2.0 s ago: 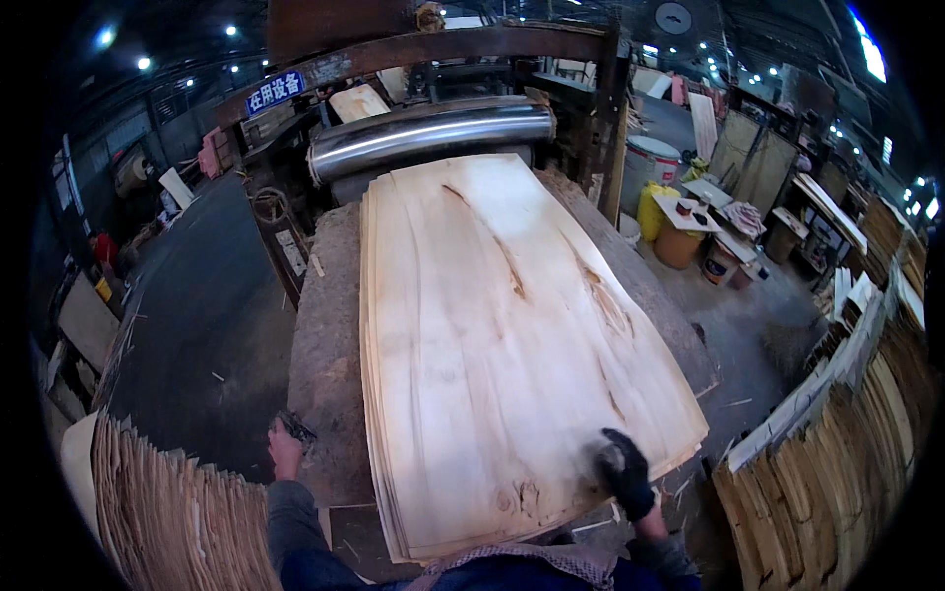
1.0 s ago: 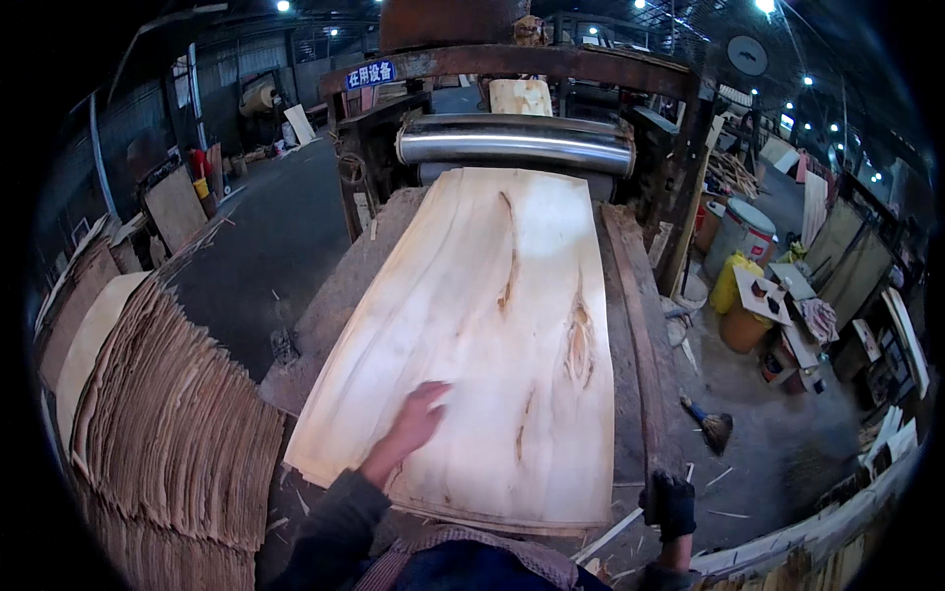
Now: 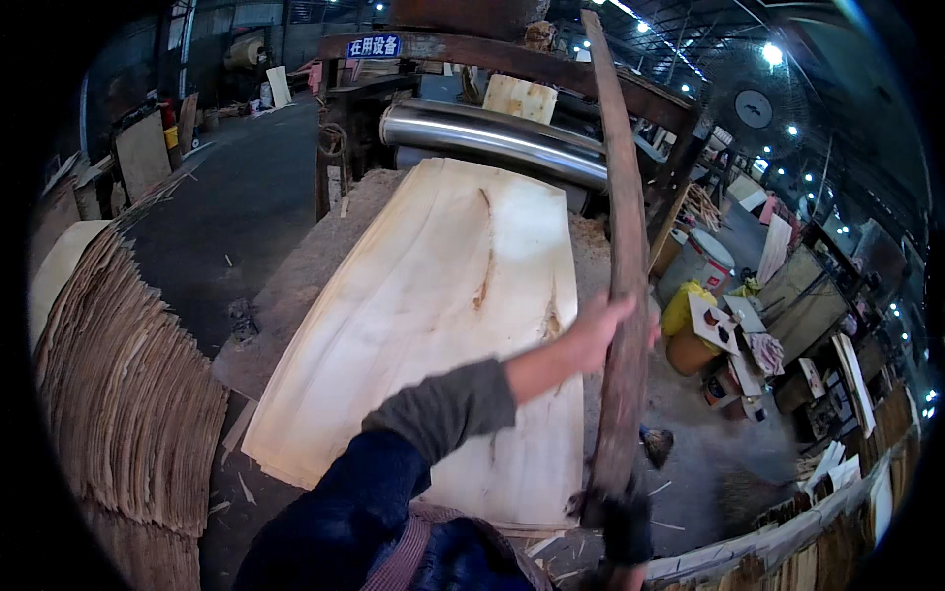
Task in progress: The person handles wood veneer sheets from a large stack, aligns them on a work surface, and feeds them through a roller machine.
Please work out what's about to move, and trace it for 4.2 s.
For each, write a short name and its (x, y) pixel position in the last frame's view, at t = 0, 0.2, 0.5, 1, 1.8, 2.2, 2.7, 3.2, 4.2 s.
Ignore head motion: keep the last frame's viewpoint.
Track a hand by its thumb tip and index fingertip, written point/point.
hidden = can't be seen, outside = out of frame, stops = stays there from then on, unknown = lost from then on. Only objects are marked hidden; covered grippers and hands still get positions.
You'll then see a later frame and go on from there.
long wooden stick: (628, 244) (593, 202) (604, 169) (568, 179) (651, 171) (559, 160) (531, 157) (563, 131) (598, 120)
left hand: (629, 292)/(636, 293) (567, 236)/(567, 232) (391, 343)/(386, 320) (368, 370)/(360, 347) (375, 369)/(366, 349) (371, 368)/(362, 347) stops
right hand: (600, 476)/(614, 448) (616, 348)/(624, 321) (647, 293)/(655, 265) (585, 309)/(593, 285) (701, 274)/(697, 252) (565, 253)/(579, 228) (517, 274)/(534, 252) (552, 220)/(559, 206) (628, 226)/(621, 207)

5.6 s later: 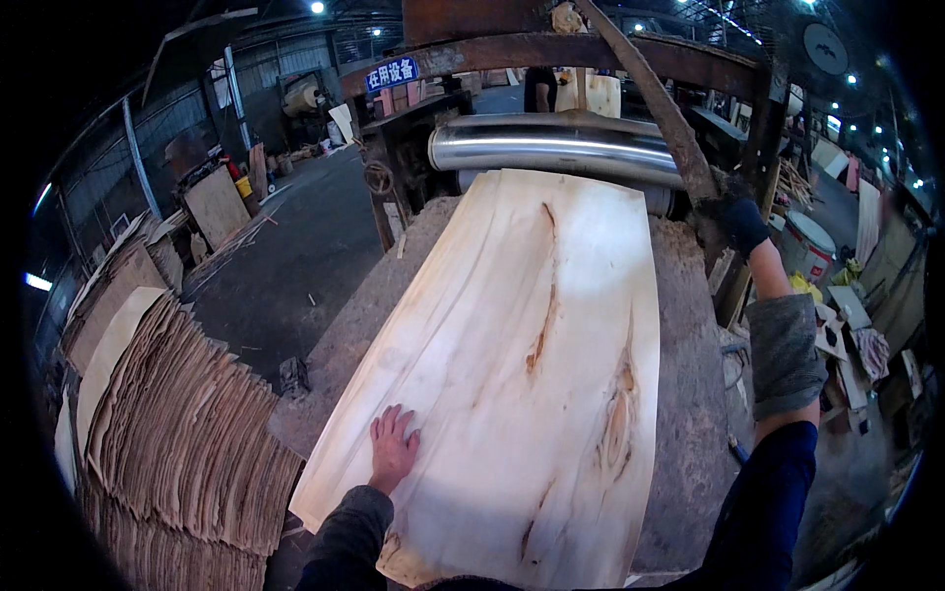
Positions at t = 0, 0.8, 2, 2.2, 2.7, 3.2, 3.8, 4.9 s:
left hand: (415, 436)/(408, 415) (415, 438)/(409, 417) (417, 435)/(410, 415) (419, 433)/(411, 413) (398, 444)/(396, 421) (363, 457)/(354, 433) stops
right hand: (706, 200)/(710, 167) (712, 173)/(718, 153) (662, 413)/(680, 389) (578, 495)/(597, 467) (525, 530)/(546, 515) stops

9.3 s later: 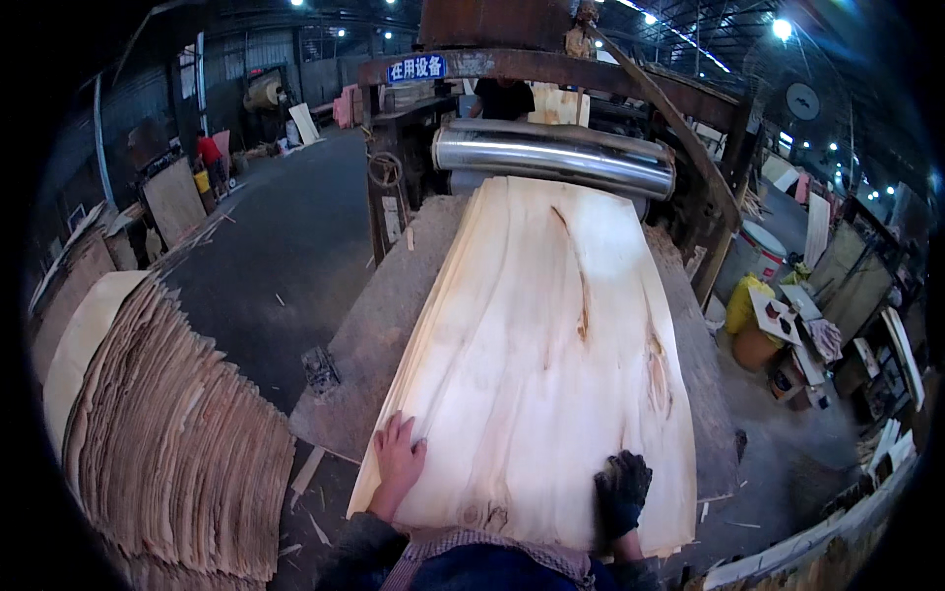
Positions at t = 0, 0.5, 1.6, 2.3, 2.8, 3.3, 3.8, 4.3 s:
pale veneer sheet with brown streaks: (546, 337) (547, 338) (540, 346) (557, 320) (555, 301) (559, 241) (541, 209) hidden
pale veneer sheet with brown streaks: hidden hidden (510, 479) (510, 479) (510, 479) (510, 479) (511, 359) (501, 343)
left hand: (422, 446)/(411, 422) (388, 431)/(385, 416) (379, 402)/(397, 394) (377, 449)/(372, 440) (395, 469)/(383, 446) (395, 468)/(379, 441) (384, 454)/(383, 422) (355, 402)/(361, 379)
right hand: (599, 479)/(613, 464) (596, 485)/(613, 466) (564, 536)/(582, 523) (602, 460)/(605, 444) (614, 421)/(612, 411) (574, 318)/(562, 321) (553, 510)/(528, 508) (615, 499)/(593, 487)

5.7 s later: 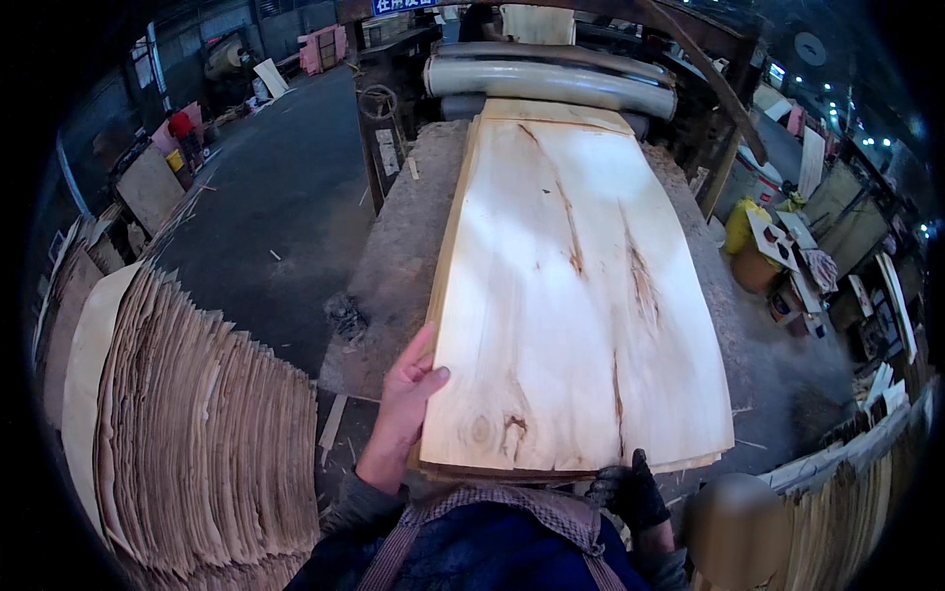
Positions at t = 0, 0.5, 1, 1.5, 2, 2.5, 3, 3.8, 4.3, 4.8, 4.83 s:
pale veneer sheet with brown streaks: (573, 281) (590, 227) (572, 164) (572, 164) hidden hidden hidden hidden hidden hidden hidden
pale veneer sheet with oval knot: hidden (546, 418) (546, 418) (567, 280) (567, 243) (581, 164) (558, 128) hidden hidden hidden hidden
pale veneer sheet with long grain lines: hidden hidden hidden hidden (535, 438) (535, 438) (570, 288) (604, 208) (591, 168) (568, 134) (568, 134)
pale veneer sheet with tan bands: hidden hidden hidden hidden hidden hidden hidden (549, 387) (549, 387) (581, 292) (576, 286)
left hand: (447, 373)/(433, 328) (433, 327)/(423, 307) (444, 403)/(420, 377) (447, 380)/(443, 341) (401, 352)/(392, 335) (436, 407)/(418, 385) (447, 398)/(444, 352) (439, 407)/(420, 381) (451, 420)/(430, 397) (434, 414)/(432, 380) (435, 411)/(433, 375)
right hand: (636, 454)/(604, 473) (625, 373)/(612, 372) (568, 259)/(559, 257) (598, 459)/(576, 463) (607, 393)/(604, 385) (577, 239)/(564, 237) (594, 449)/(571, 452) (589, 320)/(567, 306) (596, 228)/(586, 226) (570, 424)/(547, 424) (578, 433)/(554, 434)

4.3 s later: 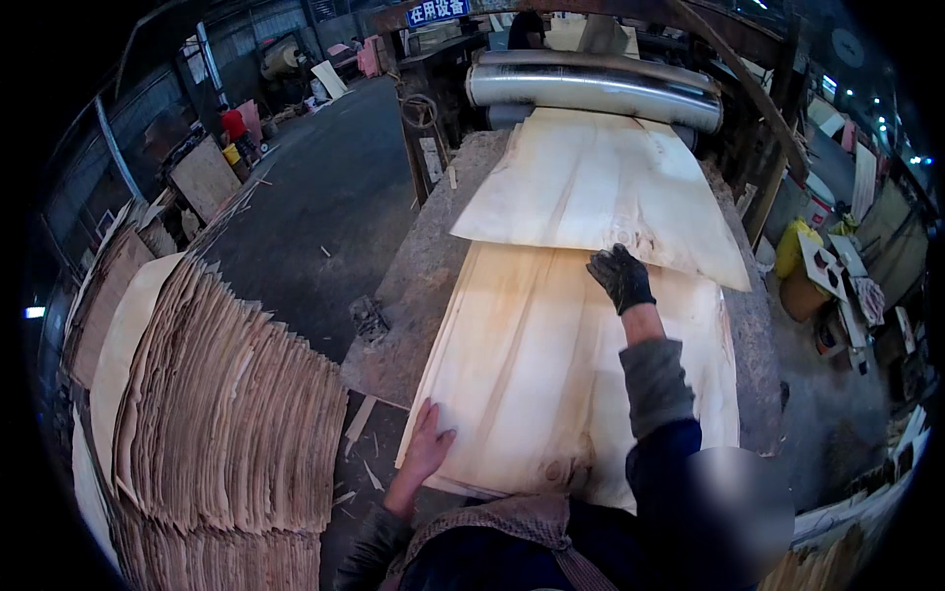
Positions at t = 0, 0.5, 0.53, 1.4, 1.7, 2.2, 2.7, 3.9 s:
pale veneer sheet with long grain lines: (602, 185) (575, 149) (575, 149) hidden hidden hidden hidden hidden
pale veneer sheet with tan bands: (561, 355) (574, 318) (573, 311) (583, 217) (596, 180) (578, 137) hidden hidden
pale veneer sheet with brown marks: hidden hidden hidden (544, 396) (544, 396) (583, 312) (570, 300) (579, 152)
left hand: (451, 431)/(435, 406) (427, 423)/(430, 390) (426, 420)/(429, 387) (448, 425)/(428, 395) (449, 420)/(428, 391) (452, 414)/(448, 392) (441, 399)/(443, 382) (432, 419)/(433, 386)
right hand: (616, 248)/(607, 246) (561, 452)/(540, 448) (568, 462)/(546, 459) (628, 294)/(619, 284) (614, 249)/(607, 244) (571, 478)/(551, 475) (601, 498)/(596, 500) (555, 454)/(536, 446)

